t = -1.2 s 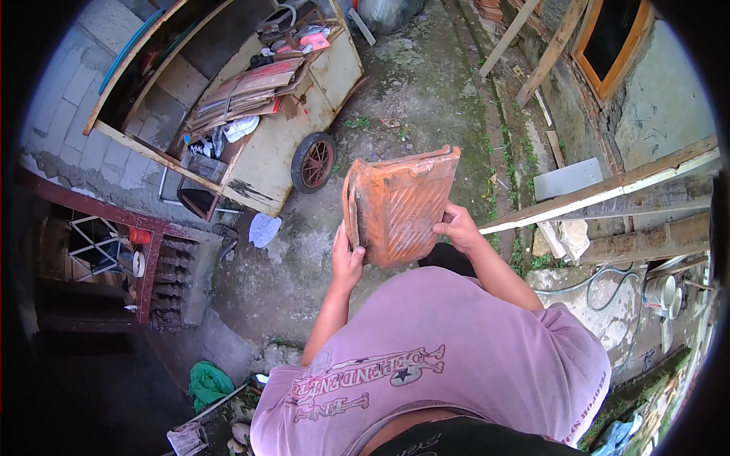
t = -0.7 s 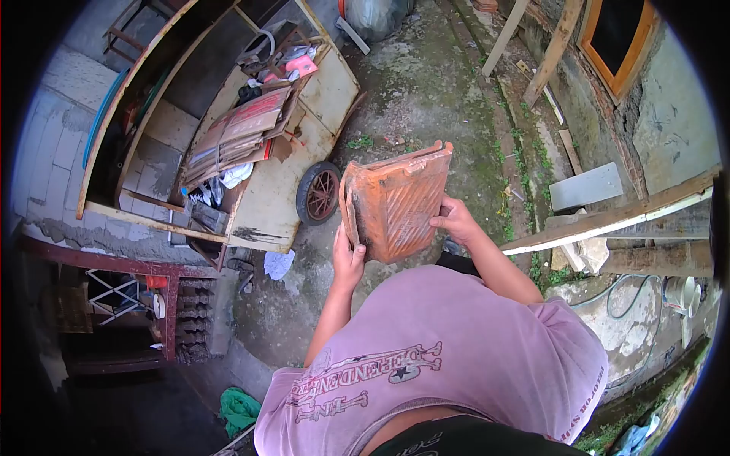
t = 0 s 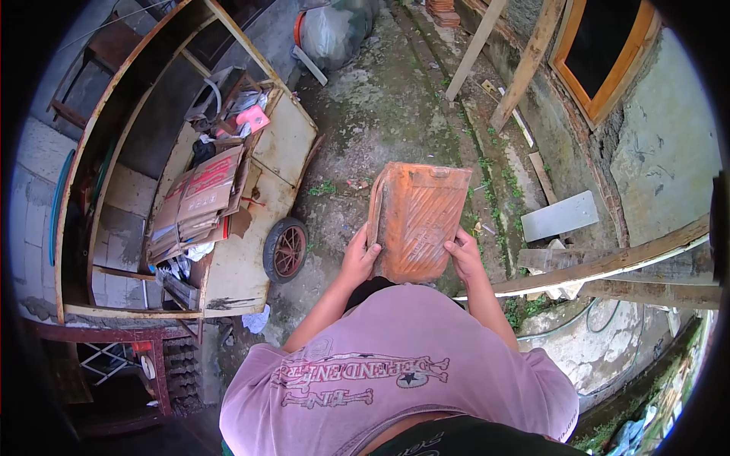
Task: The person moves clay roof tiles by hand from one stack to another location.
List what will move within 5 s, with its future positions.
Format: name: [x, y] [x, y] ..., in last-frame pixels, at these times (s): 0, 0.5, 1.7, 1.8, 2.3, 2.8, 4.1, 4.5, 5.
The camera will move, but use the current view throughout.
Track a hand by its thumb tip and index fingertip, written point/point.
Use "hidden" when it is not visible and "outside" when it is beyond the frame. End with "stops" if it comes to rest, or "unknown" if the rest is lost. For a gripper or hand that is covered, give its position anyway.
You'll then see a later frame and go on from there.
small stack of orange clay roof tiles: [419, 221] [417, 130] [403, 43] [405, 40] [407, 21] [393, 6] outside outside outside
left hand: [382, 246]/[373, 219] [380, 142]/[379, 127] [384, 43]/[380, 46] [387, 39]/[382, 42] [390, 18]/[388, 22] [375, 3]/[376, 6] outside outside outside
right hand: [447, 243]/[444, 223] [438, 151]/[439, 144] [422, 49]/[419, 51] [423, 45]/[421, 47] [423, 27]/[422, 30] [404, 12]/[406, 15] outside outside outside

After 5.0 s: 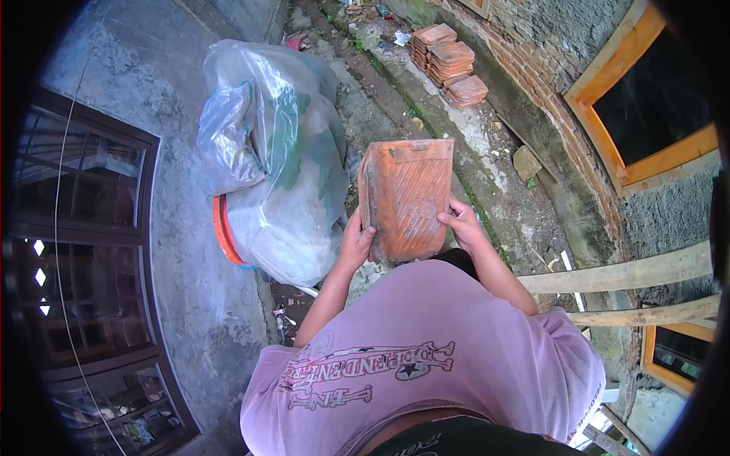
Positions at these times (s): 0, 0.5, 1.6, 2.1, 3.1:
small stack of orange clay roof tiles: [407, 199] [359, 156] [397, 39] [399, 5] outside
left hand: [377, 230]/[370, 201] [334, 182]/[326, 167] [374, 40]/[368, 39] outside/[381, 1] outside
right hand: [438, 216]/[435, 197] [390, 166]/[386, 155] [417, 52]/[416, 51] [410, 19]/[414, 21] outside/[405, 1]

